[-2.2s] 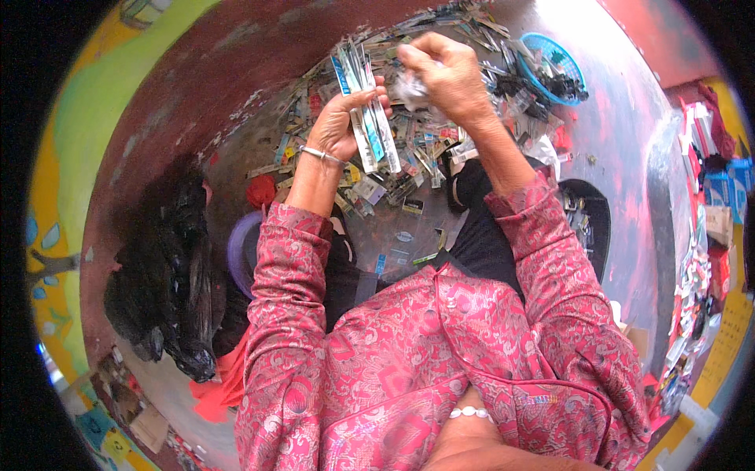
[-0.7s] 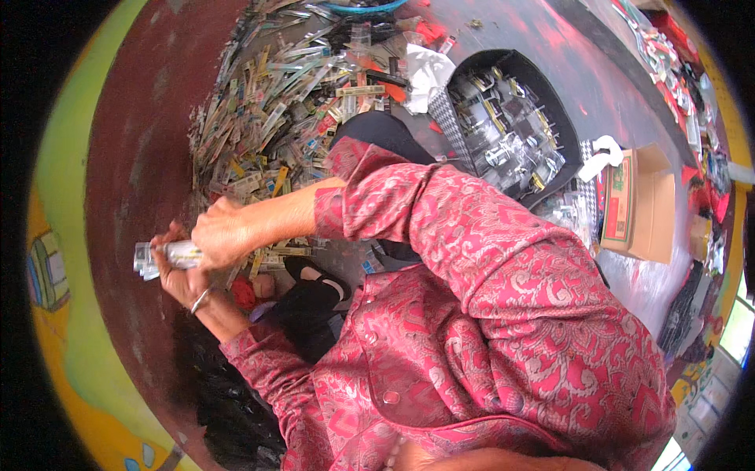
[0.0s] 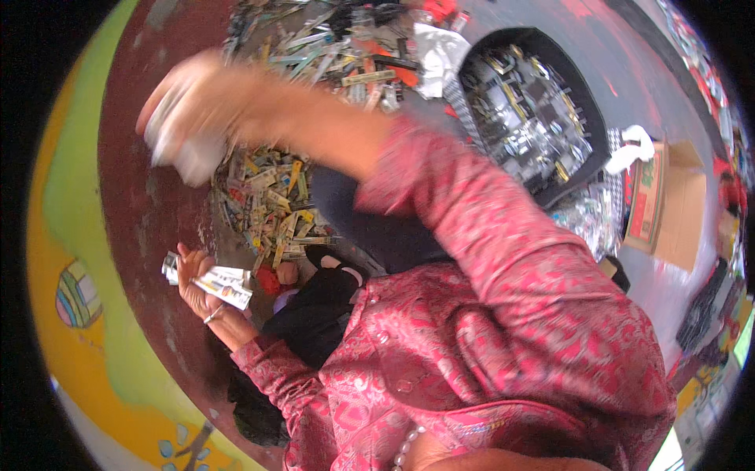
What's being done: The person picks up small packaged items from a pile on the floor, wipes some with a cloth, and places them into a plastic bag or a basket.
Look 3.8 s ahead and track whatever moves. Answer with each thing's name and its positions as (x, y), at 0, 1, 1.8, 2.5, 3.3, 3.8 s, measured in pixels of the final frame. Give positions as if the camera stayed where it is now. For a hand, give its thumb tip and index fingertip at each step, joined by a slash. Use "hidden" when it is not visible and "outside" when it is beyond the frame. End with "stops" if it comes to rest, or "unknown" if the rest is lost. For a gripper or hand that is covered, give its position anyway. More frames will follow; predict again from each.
bundle of narrow packets with teal and white labels: (210, 279) (242, 248) (249, 247) (197, 241) (189, 280) (191, 275)
crumpled off-white cloth: (191, 147) (294, 139) (294, 139) hidden hidden hidden
clear plastic bag: (438, 57) (438, 57) (423, 44) (209, 59) (183, 285) (195, 268)
left hand: (175, 260)/(180, 246) (223, 227)/(227, 223) (234, 226)/(237, 223) (192, 212)/(186, 190) (183, 259)/(188, 259) (183, 254)/(187, 256)
right hand: (174, 143)/(158, 126) (407, 39)/(415, 40) (444, 41)/(454, 41) (284, 31)/(270, 24) (173, 199)/(193, 219) (194, 204)/(207, 190)

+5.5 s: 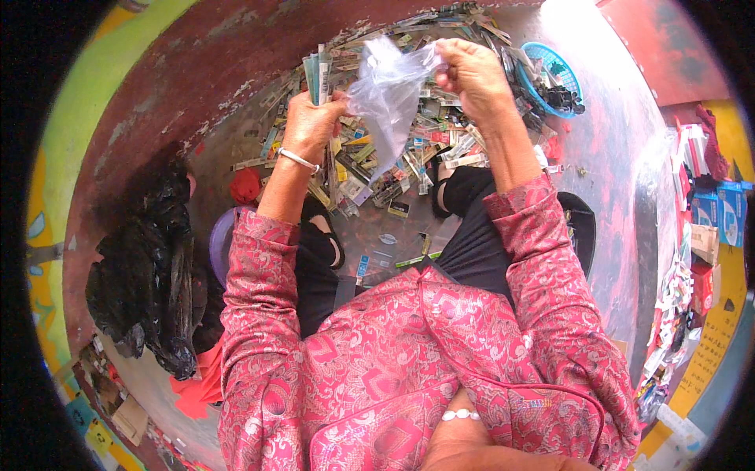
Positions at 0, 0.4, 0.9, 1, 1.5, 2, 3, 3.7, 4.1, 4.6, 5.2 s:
bundle of narrow packets with teal and white labels: (321, 106) (287, 116) (304, 93) (310, 90) (313, 90) (291, 108) (362, 182) (321, 113) (323, 100) (314, 100) (304, 115)
clear plastic bag: (388, 94) (382, 78) (361, 98) (359, 100) (377, 134) (407, 129) (372, 124) (325, 94) (324, 85) (315, 98) (303, 115)
left hand: (348, 102)/(346, 97) (301, 87)/(297, 87) (330, 82)/(329, 79) (341, 84)/(341, 81) (348, 102)/(346, 98) (327, 76)/(345, 72) (393, 157)/(388, 155) (291, 85)/(296, 82) (279, 86)/(284, 80) (268, 84)/(272, 78) (272, 78)/(281, 72)
right hand: (431, 49)/(425, 61) (478, 48)/(472, 61) (413, 63)/(431, 30) (379, 86)/(389, 47) (396, 96)/(402, 94) (421, 67)/(424, 73) (372, 122)/(375, 122) (367, 150)/(373, 127) (377, 122)/(379, 111) (392, 113)/(393, 100) (365, 138)/(358, 136)

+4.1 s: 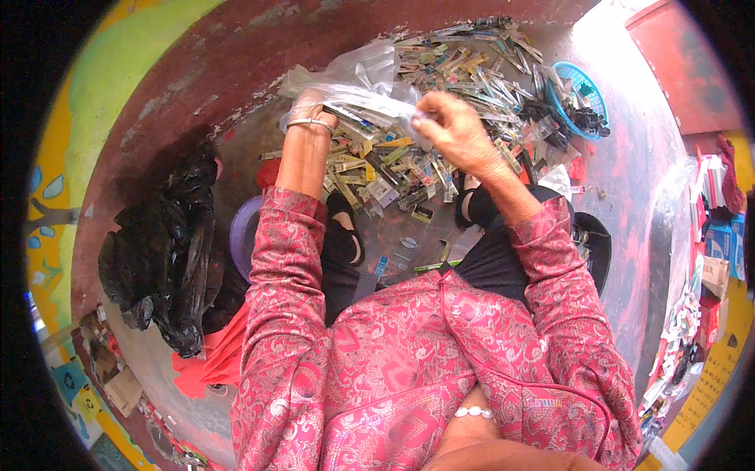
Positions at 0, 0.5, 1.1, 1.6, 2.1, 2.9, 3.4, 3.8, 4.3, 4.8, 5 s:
bundle of narrow packets with teal and white labels: (354, 101) (345, 101) (335, 114) (356, 113) (429, 116) (518, 200) (516, 209) hidden hidden hidden hidden
clear plastic bag: (356, 87) (347, 99) (334, 115) (364, 116) (416, 109) (530, 197) (536, 195) stops
left hand: (313, 84)/(318, 78) (302, 80)/(306, 75) (307, 75)/(316, 70) (334, 84)/(344, 87) (380, 113)/(369, 94) (544, 182)/(542, 182) (472, 121)/(470, 124) (410, 147)/(411, 148) (386, 153)/(387, 156) (394, 159)/(393, 163) (394, 157)/(394, 160)
right hand: (410, 127)/(412, 116) (425, 119)/(426, 107) (397, 141)/(391, 139) (428, 112)/(424, 113) (497, 98)/(491, 96) (519, 233)/(517, 230) (513, 247)/(513, 243) (520, 196)/(515, 201) (486, 184)/(485, 174) (488, 170)/(485, 156) (482, 164)/(480, 151)

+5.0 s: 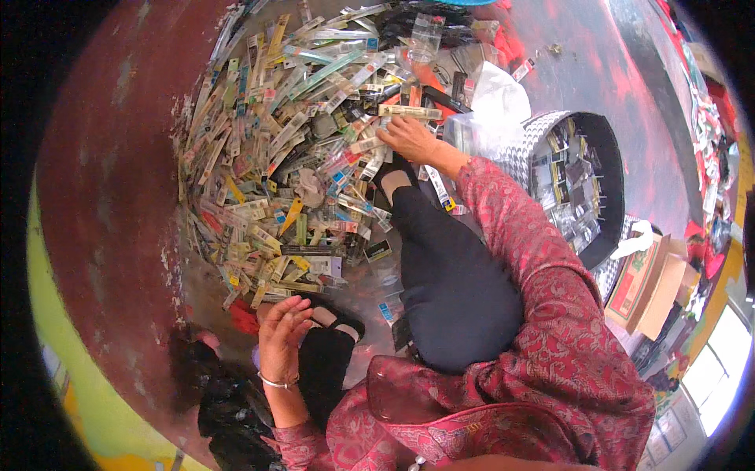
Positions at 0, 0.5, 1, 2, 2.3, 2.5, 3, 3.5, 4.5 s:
bundle of narrow packets with orange, yellow and white labels: (395, 118) (417, 92) (404, 73) (443, 142) (433, 135) (430, 124) (423, 133) (423, 120) (423, 142)
left hand: (290, 312)/(295, 298) (290, 316)/(295, 301) (293, 315)/(299, 301) (291, 314)/(296, 300) (294, 318)/(299, 304) (300, 325)/(306, 311) (309, 323)/(314, 307) (311, 315)/(317, 301) (310, 315)/(316, 302)
right hand: (393, 143)/(377, 133) (414, 109)/(416, 105) (398, 94)/(405, 91) (432, 140)/(432, 142) (430, 125)/(428, 133) (425, 126)/(429, 134) (423, 147)/(424, 144) (411, 109)/(419, 114) (400, 158)/(386, 146)

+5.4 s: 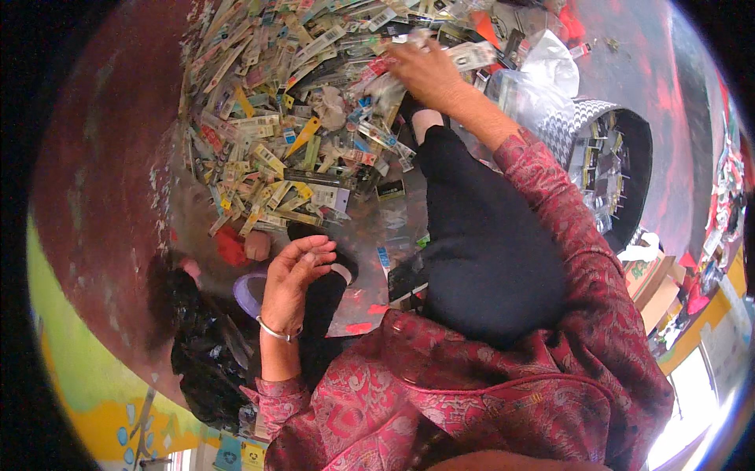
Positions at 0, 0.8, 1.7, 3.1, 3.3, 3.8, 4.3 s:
bundle of narrow packets with orange, yellow and white labels: (436, 59) (391, 115) (371, 86) (169, 275) (143, 329) (259, 316) (187, 319)
left hand: (313, 252)/(322, 237) (310, 250)/(320, 237) (252, 247)/(266, 211) (196, 262)/(202, 242) (182, 297)/(206, 277) (203, 302)/(221, 283) (137, 322)/(141, 277)
right hand: (417, 65)/(398, 50) (384, 135)/(371, 134) (285, 45)/(284, 66) (185, 348)/(165, 314) (155, 341)/(154, 321) (247, 336)/(239, 312) (220, 355)/(204, 298)

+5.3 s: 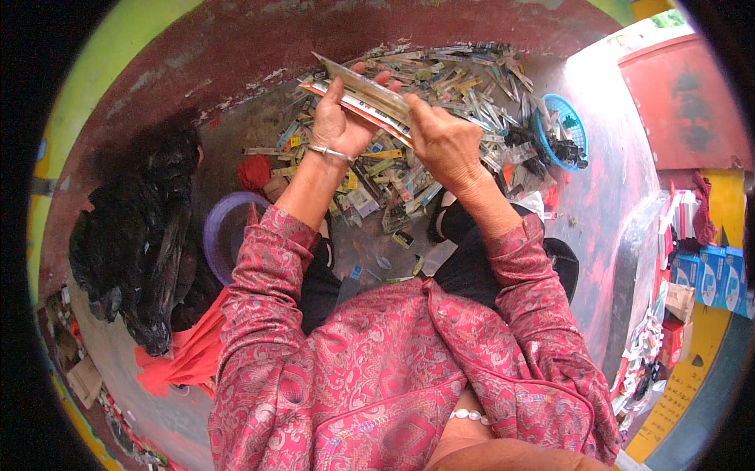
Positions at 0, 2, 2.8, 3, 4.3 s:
crumpled off-white cloth: hidden (411, 157) (416, 124) (451, 114) (410, 95)
bundle of narrow packets with orange, yellow and white labels: (368, 101) (281, 121) (367, 142) (371, 134) (362, 96)
left hand: (336, 72)/(372, 69) (288, 87)/(298, 82) (397, 137)/(395, 138) (390, 133)/(388, 129) (367, 87)/(412, 62)
right hand: (414, 118)/(411, 104) (414, 153)/(421, 156) (443, 93)/(432, 91) (507, 76)/(497, 67) (426, 123)/(417, 127)

